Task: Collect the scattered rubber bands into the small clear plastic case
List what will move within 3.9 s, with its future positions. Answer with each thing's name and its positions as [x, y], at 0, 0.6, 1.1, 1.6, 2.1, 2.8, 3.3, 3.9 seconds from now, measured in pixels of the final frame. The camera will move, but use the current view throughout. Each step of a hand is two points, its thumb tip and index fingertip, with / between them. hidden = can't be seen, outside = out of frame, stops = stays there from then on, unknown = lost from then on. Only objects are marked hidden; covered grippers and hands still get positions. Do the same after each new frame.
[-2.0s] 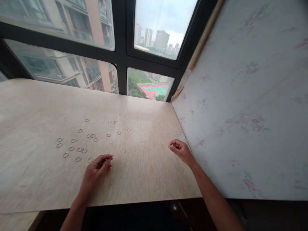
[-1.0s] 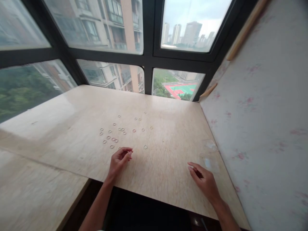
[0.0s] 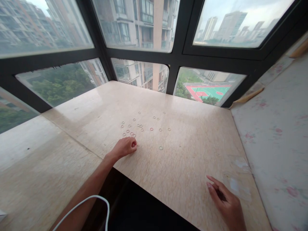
yellow rubber band: [136, 146] [163, 148] [229, 172] [233, 174] [230, 174] hidden hidden hidden
yellow rubber band: [169, 130] [169, 130] [169, 130] [169, 130] [169, 130] [169, 130] [170, 129] [211, 146]
left hand: [134, 146]/[134, 148] [161, 148]/[160, 149] [225, 167]/[226, 168] [229, 172]/[230, 172] [193, 153]/[198, 151] [187, 155]/[190, 152] [187, 154]/[190, 153] [187, 150]/[189, 152]
right hand: [209, 186]/[207, 178] [209, 184]/[204, 177] [210, 184]/[202, 178] [210, 184]/[204, 178] [209, 185]/[203, 179] [173, 130]/[171, 128] [172, 132]/[171, 132] [209, 145]/[209, 147]

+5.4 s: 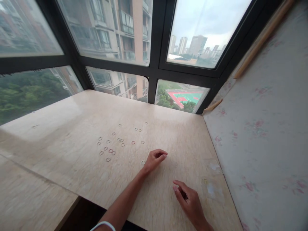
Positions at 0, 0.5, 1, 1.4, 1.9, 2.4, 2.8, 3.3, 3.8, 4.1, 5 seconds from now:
yellow rubber band: [140, 130] [140, 129] [140, 129] [140, 131] [158, 139] [196, 167] [210, 178] [210, 181] hidden hidden hidden
left hand: [166, 155]/[167, 156] [139, 133]/[141, 130] [141, 130]/[139, 133] [141, 131]/[140, 133] [157, 137]/[156, 139] [192, 164]/[194, 168] [207, 173]/[209, 178] [204, 172]/[205, 175] [160, 163]/[164, 160] [160, 166]/[163, 166] [157, 161]/[160, 162]
right hand: [175, 188]/[172, 184] [175, 188]/[172, 182] [178, 183]/[174, 180] [178, 185]/[173, 180] [177, 187]/[172, 182] [177, 187]/[172, 182] [179, 187]/[175, 190] [178, 186]/[175, 190] [177, 186]/[173, 181] [165, 173]/[164, 166] [123, 148]/[123, 146]

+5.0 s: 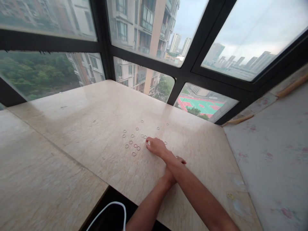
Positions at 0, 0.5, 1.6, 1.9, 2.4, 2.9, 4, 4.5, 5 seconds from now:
dark rubber band: [147, 142] [149, 153] [191, 160] [234, 188] [255, 206] hidden hidden hidden hidden
dark rubber band: [134, 154] [134, 154] [134, 154] [134, 154] [134, 154] [134, 154] [134, 154] [134, 153] [149, 158]
left hand: [183, 165]/[186, 166] [185, 171]/[186, 172] [186, 170]/[187, 174] [185, 171]/[186, 175] [186, 171]/[188, 173] [188, 171]/[188, 173] [133, 158]/[132, 156] [135, 153]/[131, 157] [152, 160]/[148, 160]
right hand: [148, 144]/[147, 143] [151, 153]/[150, 153] [196, 163]/[194, 163] [237, 191]/[232, 191] [255, 206]/[254, 208] [257, 209]/[249, 208] unknown

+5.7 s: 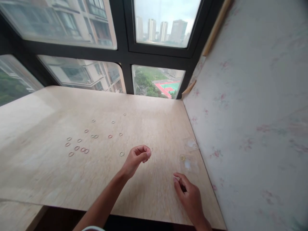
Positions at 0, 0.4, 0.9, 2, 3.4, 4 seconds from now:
dark rubber band: [150, 153] [187, 158] hidden hidden hidden hidden
dark rubber band: [121, 134] [121, 134] [121, 134] [121, 134] [196, 155] hidden
left hand: [151, 154]/[148, 156] [185, 158]/[186, 161] [186, 154]/[190, 151] unknown
right hand: [176, 180]/[174, 176] [177, 179]/[172, 175] [179, 179]/[173, 176] [122, 138]/[121, 134] [194, 154]/[195, 155] [196, 163]/[195, 163]

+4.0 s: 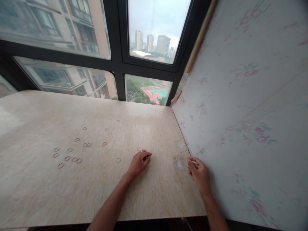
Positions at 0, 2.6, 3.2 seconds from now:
brown rubber band: [61, 166] [82, 167] [164, 154]
left hand: [149, 157]/[152, 156] [82, 168]/[79, 171] [165, 153]/[162, 155]
right hand: [187, 161]/[186, 161] [166, 181]/[165, 178] [165, 184]/[161, 186]

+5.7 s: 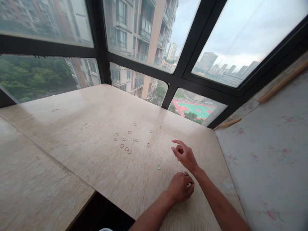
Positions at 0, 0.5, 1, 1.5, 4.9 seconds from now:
pale rubber band: [160, 127] [160, 127] [161, 129] [174, 138] hidden
brown rubber band: [116, 139] [116, 139] [116, 139] [116, 139] [144, 151]
left hand: [193, 186]/[194, 187] [193, 186]/[194, 187] [192, 185]/[194, 186] [191, 183]/[194, 184] [147, 151]/[144, 152]
right hand: [174, 147]/[172, 142] [161, 129]/[162, 127] [162, 131]/[163, 130] [177, 137]/[174, 139] [200, 220]/[192, 211]

